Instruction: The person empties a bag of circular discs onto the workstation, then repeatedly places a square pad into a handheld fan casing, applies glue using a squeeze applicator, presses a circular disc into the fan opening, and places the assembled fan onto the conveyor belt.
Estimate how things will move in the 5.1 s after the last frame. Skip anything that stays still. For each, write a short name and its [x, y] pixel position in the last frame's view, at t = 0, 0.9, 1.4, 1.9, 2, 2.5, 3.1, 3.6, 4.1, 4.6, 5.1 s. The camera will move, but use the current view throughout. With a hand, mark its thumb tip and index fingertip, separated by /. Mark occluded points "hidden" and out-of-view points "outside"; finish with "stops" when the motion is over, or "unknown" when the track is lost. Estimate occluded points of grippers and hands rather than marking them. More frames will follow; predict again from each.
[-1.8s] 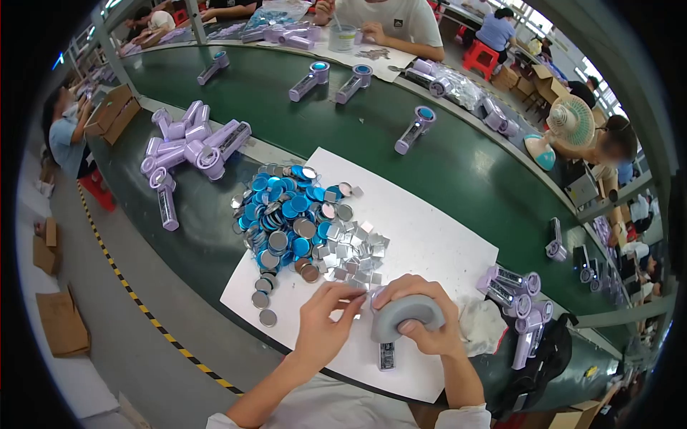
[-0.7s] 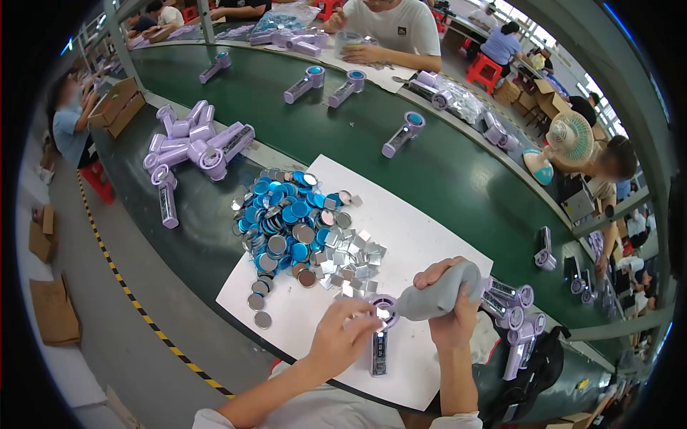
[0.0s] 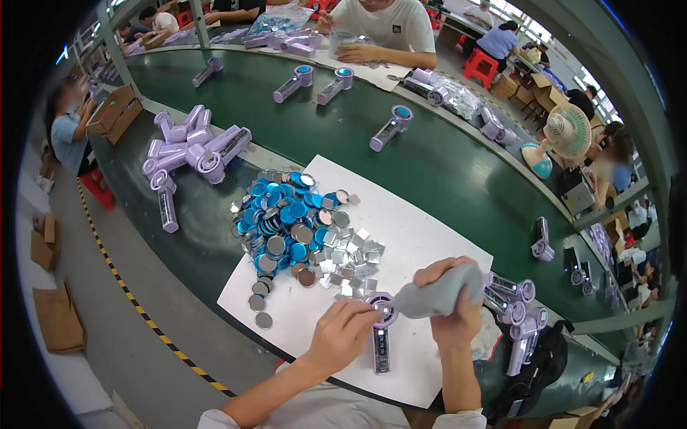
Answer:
gray glue squeeze bottle: [438, 294] [449, 287] [428, 293] [444, 295] [437, 277] [426, 275] stops
purple handheld fan: [381, 330] [375, 330] [382, 330] [382, 330] [382, 330] [382, 330] [382, 330] [389, 336] [396, 343] [367, 326] [447, 173]
blue and silver disc: [263, 320] [263, 320] [260, 315] [272, 319] [294, 328] [297, 321] [394, 310] [401, 320] [389, 321] [373, 323] [448, 155]
left hand: [371, 325]/[377, 315] [372, 309]/[357, 286] [268, 330]/[265, 323] [271, 330]/[269, 320] [287, 333]/[286, 321] [296, 334]/[295, 318] [382, 322]/[391, 299] [387, 337]/[380, 303] [390, 373]/[401, 346] [363, 333]/[342, 302] [341, 339]/[341, 321]
right hand: [466, 294]/[448, 264] [487, 278]/[468, 250] [452, 285]/[433, 266] [436, 292]/[438, 271] [436, 265]/[439, 254] [430, 266]/[438, 251] [399, 324]/[407, 298] [393, 327]/[396, 305] [400, 375]/[401, 345] [368, 352]/[381, 315] [447, 191]/[458, 181]

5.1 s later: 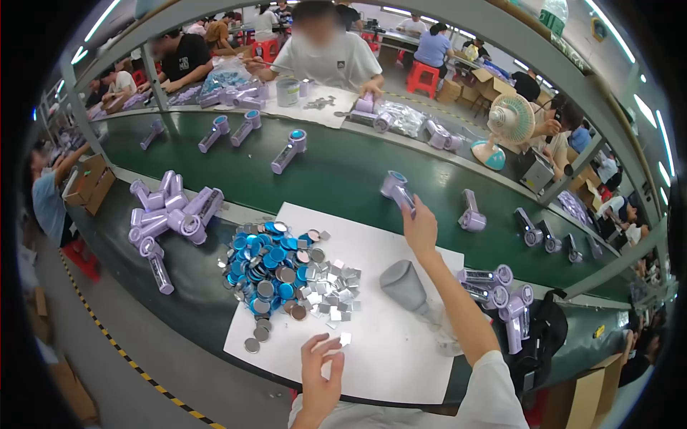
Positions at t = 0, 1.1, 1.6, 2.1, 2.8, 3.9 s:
gray glue squeeze bottle: [405, 286] [405, 286] [399, 280] [411, 285] [399, 301] [415, 304]
purple handheld fan: [399, 193] [361, 173] stops
purple handheld fan: [471, 211] [386, 331] [375, 346] [369, 345] stops
blue and silver disc: [397, 177] [366, 158] stops
small silver square pad: [345, 339] [345, 339] [345, 339] [345, 339] [339, 332] [367, 323]
left hand: [340, 355]/[336, 340] [377, 358]/[373, 328] [382, 345]/[372, 321] [370, 364]/[372, 356] [338, 340]/[335, 330] [361, 328]/[356, 320]
right hand: [404, 208]/[413, 197] [406, 314]/[394, 305] [390, 288]/[413, 253] [416, 268]/[406, 260] [420, 282]/[392, 273] [447, 291]/[422, 274]

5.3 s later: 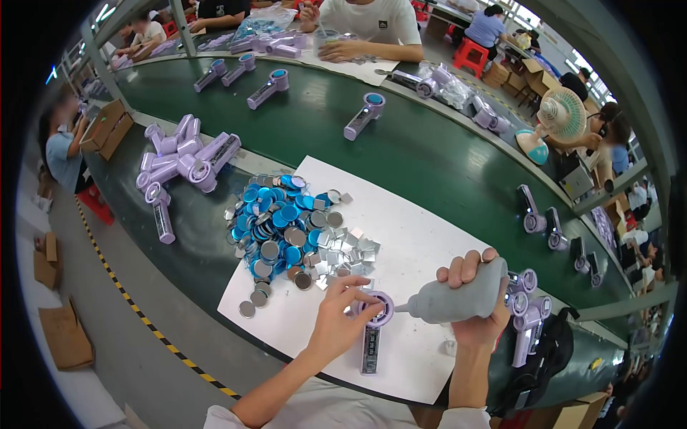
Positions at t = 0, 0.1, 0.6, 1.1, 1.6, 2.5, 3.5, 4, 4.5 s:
gray glue squeeze bottle: [456, 297] [456, 297] [470, 299] [430, 303] [391, 337] [426, 278] stops
purple handheld fan: [372, 329] [372, 329] [368, 336] [377, 353] [377, 353] [377, 353] [334, 340] [416, 203] [364, 126]
blue and silver disc: [246, 309] [246, 309] [246, 309] [246, 311] [298, 327] [374, 321] hidden hidden [365, 105]
left hand: [379, 309]/[373, 301] [380, 310]/[377, 303] [378, 311]/[382, 300] [267, 312]/[257, 302] [288, 327]/[286, 317] [369, 331]/[370, 321] [362, 361]/[365, 344] [325, 323]/[301, 289] [322, 337]/[314, 315]
right hand: [509, 284]/[484, 253] [510, 284]/[484, 254] [524, 282]/[503, 256] [469, 293]/[439, 263] [382, 338]/[375, 311] [417, 287]/[421, 272] [367, 362]/[363, 334] [415, 238]/[428, 217] [423, 193]/[437, 174]

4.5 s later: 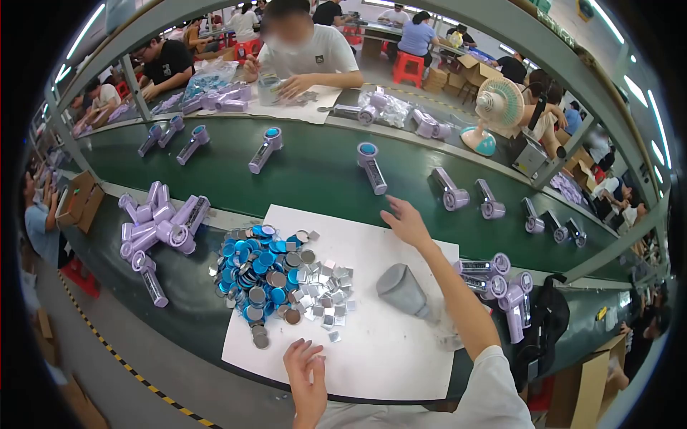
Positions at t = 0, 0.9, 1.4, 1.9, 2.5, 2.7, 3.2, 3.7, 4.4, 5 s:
gray glue squeeze bottle: [404, 291] [404, 291] [395, 283] [415, 275] [376, 304] [374, 317] [399, 307] [402, 295] [393, 303] [420, 287]
purple handheld fan: [449, 190] [396, 327] [359, 350] [357, 351] [357, 350] [357, 350] [357, 350] [358, 344] stops
small silver square pad: [334, 336] [334, 336] [334, 336] [334, 336] [333, 337] [334, 336] [356, 320] stops
left hand: [321, 361]/[309, 343] [357, 361]/[346, 337] [370, 347]/[358, 325] [372, 368]/[353, 343] [333, 347]/[330, 333] [334, 347]/[331, 336] [351, 327]/[347, 321] [355, 320]/[351, 313] [354, 341]/[356, 334] [359, 324]/[352, 315]
right hand: [381, 214]/[390, 193] [416, 299]/[405, 284] [391, 292]/[408, 262] [443, 242]/[406, 252] [390, 295]/[372, 279] [380, 321]/[367, 297] [419, 305]/[401, 278] [430, 283]/[407, 262] [405, 303]/[390, 280] [456, 264]/[426, 251]

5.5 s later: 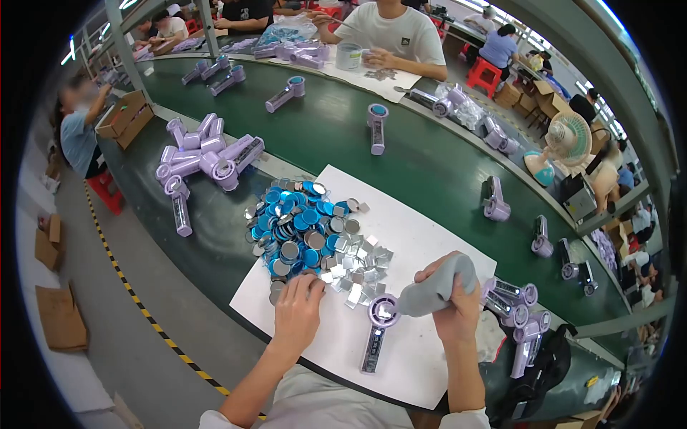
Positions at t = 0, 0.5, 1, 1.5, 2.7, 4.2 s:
gray glue squeeze bottle: [437, 289] [409, 311] [440, 284] [444, 282] stops
purple handheld fan: [378, 331] [378, 331] [378, 331] [378, 331] [367, 336] [371, 132]
purple handheld fan: [179, 206] [179, 206] [179, 206] [179, 206] [179, 206] [200, 227]
blue and silver disc: [311, 279] [333, 322] [339, 324] [387, 310] [371, 350] [385, 117]
left hand: [320, 295]/[321, 285] [332, 331]/[334, 315] [342, 331]/[344, 313] [386, 324]/[392, 302] [375, 347]/[371, 321] [208, 240]/[185, 217]
right hand: [462, 276]/[443, 259] [404, 315]/[410, 284] [442, 259]/[446, 252] [413, 302]/[413, 285] [378, 352]/[389, 315] [442, 286]/[466, 259]

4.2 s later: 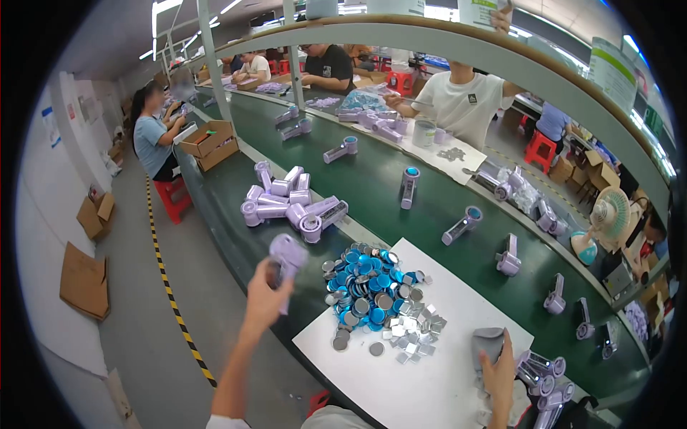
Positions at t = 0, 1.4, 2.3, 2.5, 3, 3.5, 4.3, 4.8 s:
gray glue squeeze bottle: [487, 350] [502, 353] [477, 360] [464, 368] [492, 365] [479, 358] [505, 358] [506, 359]
purple handheld fan: [286, 268] [431, 393] stops
small silver square pad: hidden [406, 357] [403, 360] [423, 361] [437, 372] stops
left hand: [292, 281]/[274, 255] [425, 410]/[434, 389] [402, 364]/[405, 354] [418, 364]/[421, 356] [436, 375]/[434, 370] [413, 380]/[426, 374] [433, 375]/[433, 368] [436, 376]/[438, 366]
right hand: [483, 352]/[507, 330] [538, 329]/[509, 329] [493, 353]/[481, 343] [466, 370]/[465, 353] [521, 361]/[508, 344] [500, 350]/[488, 339] [544, 348]/[523, 341] [544, 347]/[527, 335]

